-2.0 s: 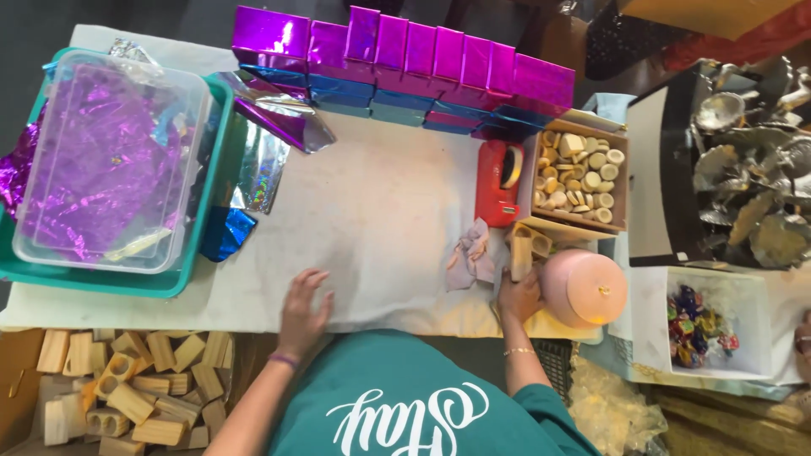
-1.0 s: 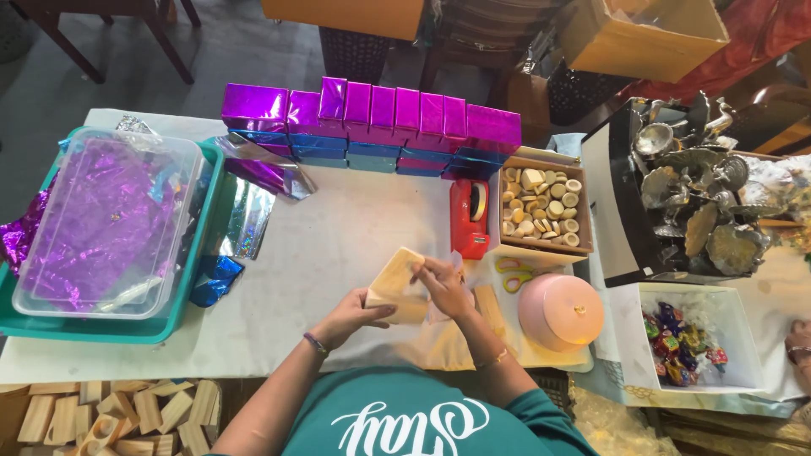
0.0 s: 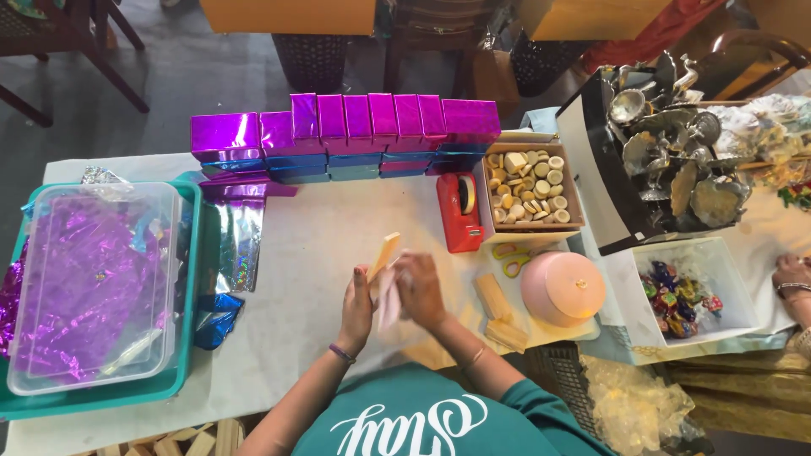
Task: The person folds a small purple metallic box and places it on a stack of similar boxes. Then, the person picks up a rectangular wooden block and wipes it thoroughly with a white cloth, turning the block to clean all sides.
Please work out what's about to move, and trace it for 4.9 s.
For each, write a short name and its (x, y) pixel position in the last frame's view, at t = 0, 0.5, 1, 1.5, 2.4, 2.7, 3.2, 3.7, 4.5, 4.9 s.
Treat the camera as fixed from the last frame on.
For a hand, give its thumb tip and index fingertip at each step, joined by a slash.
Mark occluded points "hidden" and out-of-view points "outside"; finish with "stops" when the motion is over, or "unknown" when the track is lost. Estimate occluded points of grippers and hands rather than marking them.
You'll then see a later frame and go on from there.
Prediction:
wooden block with swivel lid: (381, 266) (368, 272) (351, 262) (353, 253) (382, 256) (399, 264) (391, 271) (371, 255) (355, 267) (345, 258)
pinkish-white cloth: (390, 296) (382, 282) (372, 260) (375, 258) (398, 248) (411, 237) (406, 246) (396, 248) (392, 250) (382, 248)
left hand: (354, 269)/(382, 272) (339, 272)/(369, 269) (327, 274)/(361, 263) (354, 259)/(373, 250) (388, 268)/(386, 260) (404, 276)/(395, 267) (402, 294)/(391, 273) (379, 271)/(376, 251) (327, 258)/(354, 251) (317, 247)/(345, 241)
right hand: (398, 278)/(397, 266) (394, 277)/(386, 268) (338, 311)/(343, 296) (363, 297)/(358, 283) (396, 277)/(399, 240) (412, 253)/(416, 225) (406, 259)/(411, 230) (396, 263)/(402, 230) (390, 262)/(381, 236) (388, 274)/(374, 249)

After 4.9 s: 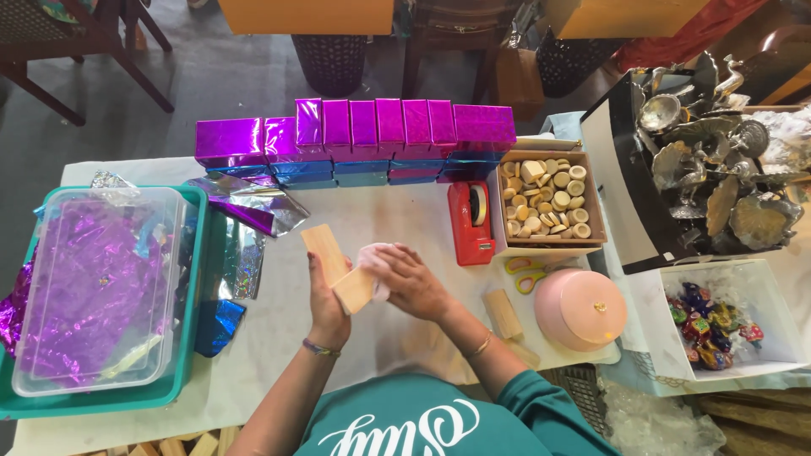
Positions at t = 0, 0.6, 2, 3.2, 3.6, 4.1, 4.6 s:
wooden block with swivel lid: (338, 271) (359, 257) (358, 265) (344, 257) (331, 257) (365, 251) (342, 272)
pinkish-white cloth: (374, 263) (367, 304) (379, 295) (384, 254) (379, 260) (401, 273) (406, 271)
left hand: (308, 260)/(339, 254) (337, 257)/(373, 259) (331, 261)/(363, 251) (329, 266)/(355, 246) (320, 267)/(348, 248) (348, 257)/(362, 255) (346, 271)/(359, 261)
right hand: (381, 290)/(366, 264) (365, 323)/(352, 283) (384, 314)/(368, 277) (367, 293)/(368, 253) (355, 304)/(349, 262) (383, 274)/(404, 257) (414, 247)/(429, 235)

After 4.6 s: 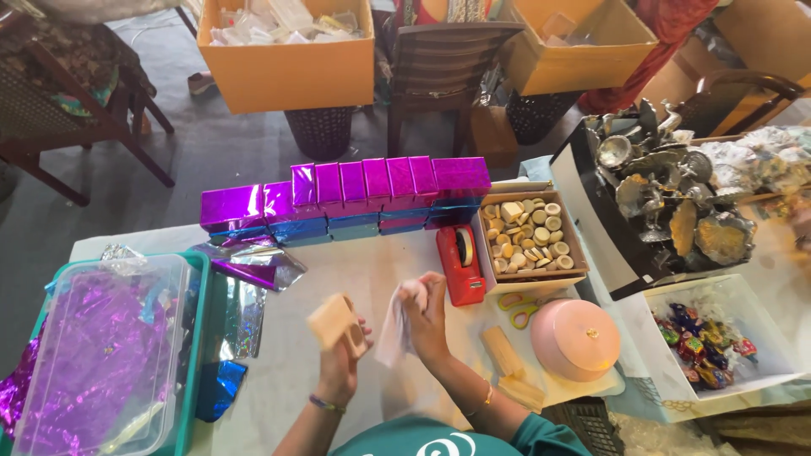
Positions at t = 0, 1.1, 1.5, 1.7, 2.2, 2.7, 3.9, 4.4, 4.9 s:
wooden block with swivel lid: (337, 324) (353, 336) (377, 346) (327, 322) (385, 347) (355, 331) (356, 331) (322, 316) (347, 328)
pinkish-white cloth: (399, 317) (379, 337) (397, 381) (364, 347) (380, 398) (374, 346) (382, 325) (382, 338) (366, 344)
left hand: (341, 322)/(354, 311) (364, 335)/(375, 341) (373, 335)/(372, 325) (343, 319)/(367, 313) (374, 328)/(359, 306) (360, 321)/(363, 309) (361, 330)/(379, 336) (327, 308)/(349, 298) (361, 334)/(366, 334)
right hand: (404, 292)/(418, 280) (383, 341)/(376, 336) (385, 335)/(378, 329) (377, 354)/(369, 343) (372, 354)/(366, 345) (374, 354)/(367, 337) (388, 341)/(375, 334) (382, 329)/(380, 333) (370, 346)/(366, 337)

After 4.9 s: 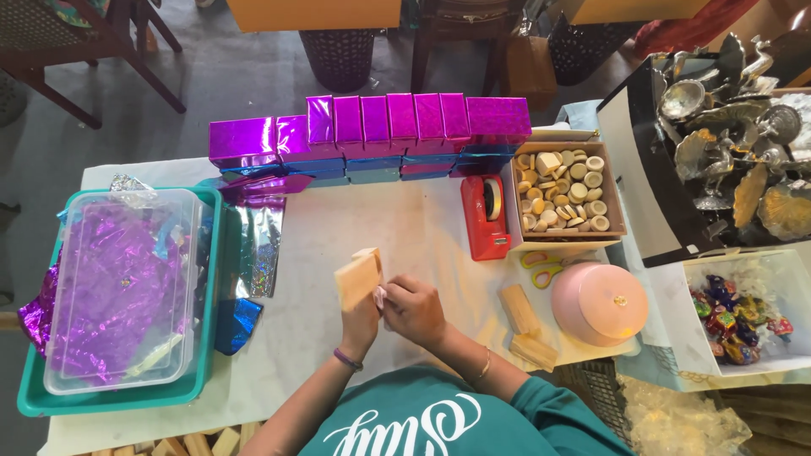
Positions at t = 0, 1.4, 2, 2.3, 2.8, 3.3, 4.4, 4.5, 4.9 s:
wooden block with swivel lid: (360, 279) (373, 269) (399, 291) (373, 277) (381, 275) (371, 270) (351, 264) (351, 265) (357, 278)
pinkish-white cloth: (380, 298) (401, 307) (417, 317) (405, 302) (410, 291) (404, 279) (367, 296) (368, 296) (377, 322)
left hand: (374, 286)/(379, 286) (379, 271)/(394, 278) (397, 286)/(395, 281) (376, 278)/(396, 291) (379, 266)/(379, 260) (362, 261)/(365, 251) (350, 266)/(369, 268) (352, 267)/(371, 272) (359, 270)/(346, 244)
right hand: (384, 300)/(381, 291) (407, 292)/(402, 276) (409, 287)/(402, 282) (406, 294)/(398, 279) (402, 265)/(391, 265) (381, 266)/(375, 262) (368, 304)/(365, 291) (373, 305)/(364, 296) (373, 304)/(364, 282)

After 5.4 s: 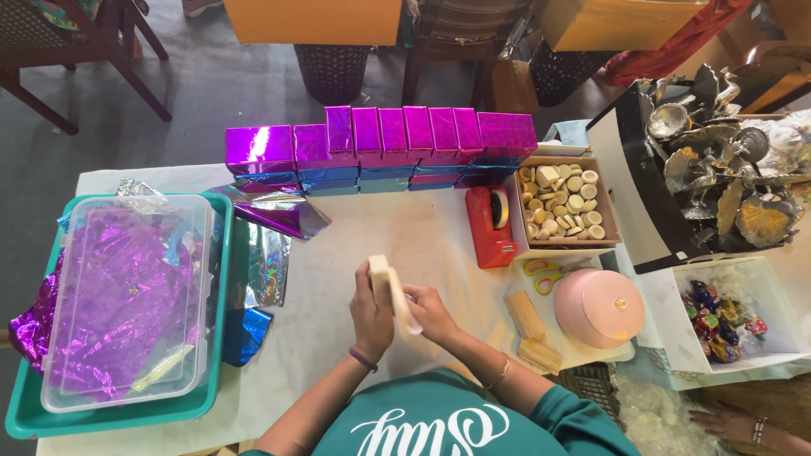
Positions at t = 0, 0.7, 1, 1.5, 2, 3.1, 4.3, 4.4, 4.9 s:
wooden block with swivel lid: (389, 286) (404, 294) (368, 276) (376, 289) (366, 288) (363, 291) (371, 297) stops
pinkish-white cloth: (413, 322) (402, 321) (398, 299) (408, 287) (399, 288) (389, 305) (396, 312) stops
left hand: (389, 284)/(374, 261) (393, 277)/(380, 255) (370, 279)/(385, 281) (380, 285)/(393, 270) (368, 289)/(387, 294) (363, 292)/(373, 289) (368, 300)/(375, 299) (368, 299)/(375, 297) (372, 301)/(380, 302)
right hand: (398, 300)/(389, 297) (401, 296)/(396, 304) (399, 314)/(401, 301) (406, 294)/(405, 287) (409, 298)/(402, 288) (449, 191)/(455, 175) (464, 153)/(471, 145) (464, 151)/(471, 146) (456, 161)/(463, 144)

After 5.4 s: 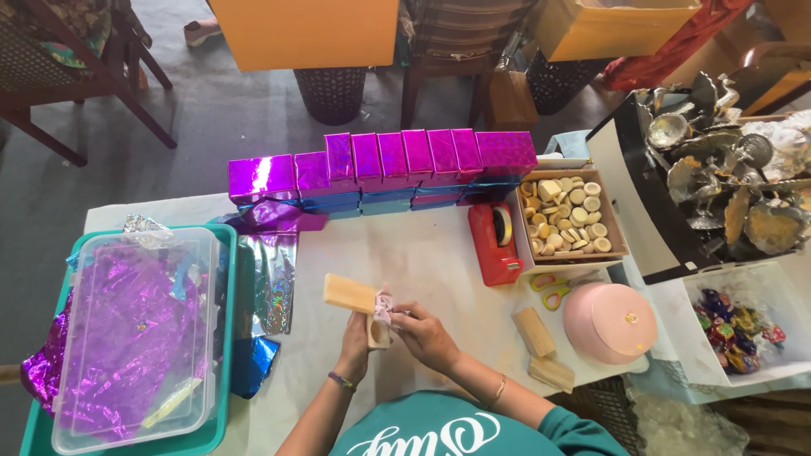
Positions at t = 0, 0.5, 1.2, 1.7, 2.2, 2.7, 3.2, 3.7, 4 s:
wooden block with swivel lid: (357, 303) (396, 307) (394, 307) (403, 308) (391, 284) (382, 278) (381, 278) (420, 352) (423, 344)
pinkish-white cloth: (384, 309) (415, 304) (416, 306) (413, 341) (405, 332) (404, 314) (410, 313) (404, 292) (413, 257)
left hand: (363, 303)/(380, 295) (396, 301)/(390, 287) (392, 302)/(380, 273) (390, 302)/(377, 276) (393, 301)/(406, 301) (384, 290)/(389, 281) (386, 289)/(386, 277) (424, 323)/(431, 315) (427, 322)/(440, 317)
right hand: (396, 333)/(389, 321) (407, 309)/(406, 303) (411, 296)/(405, 293) (404, 323)/(401, 323) (408, 335)/(405, 334) (404, 318)/(402, 315) (416, 311)/(412, 308) (399, 307)/(397, 283) (419, 274)/(417, 266)

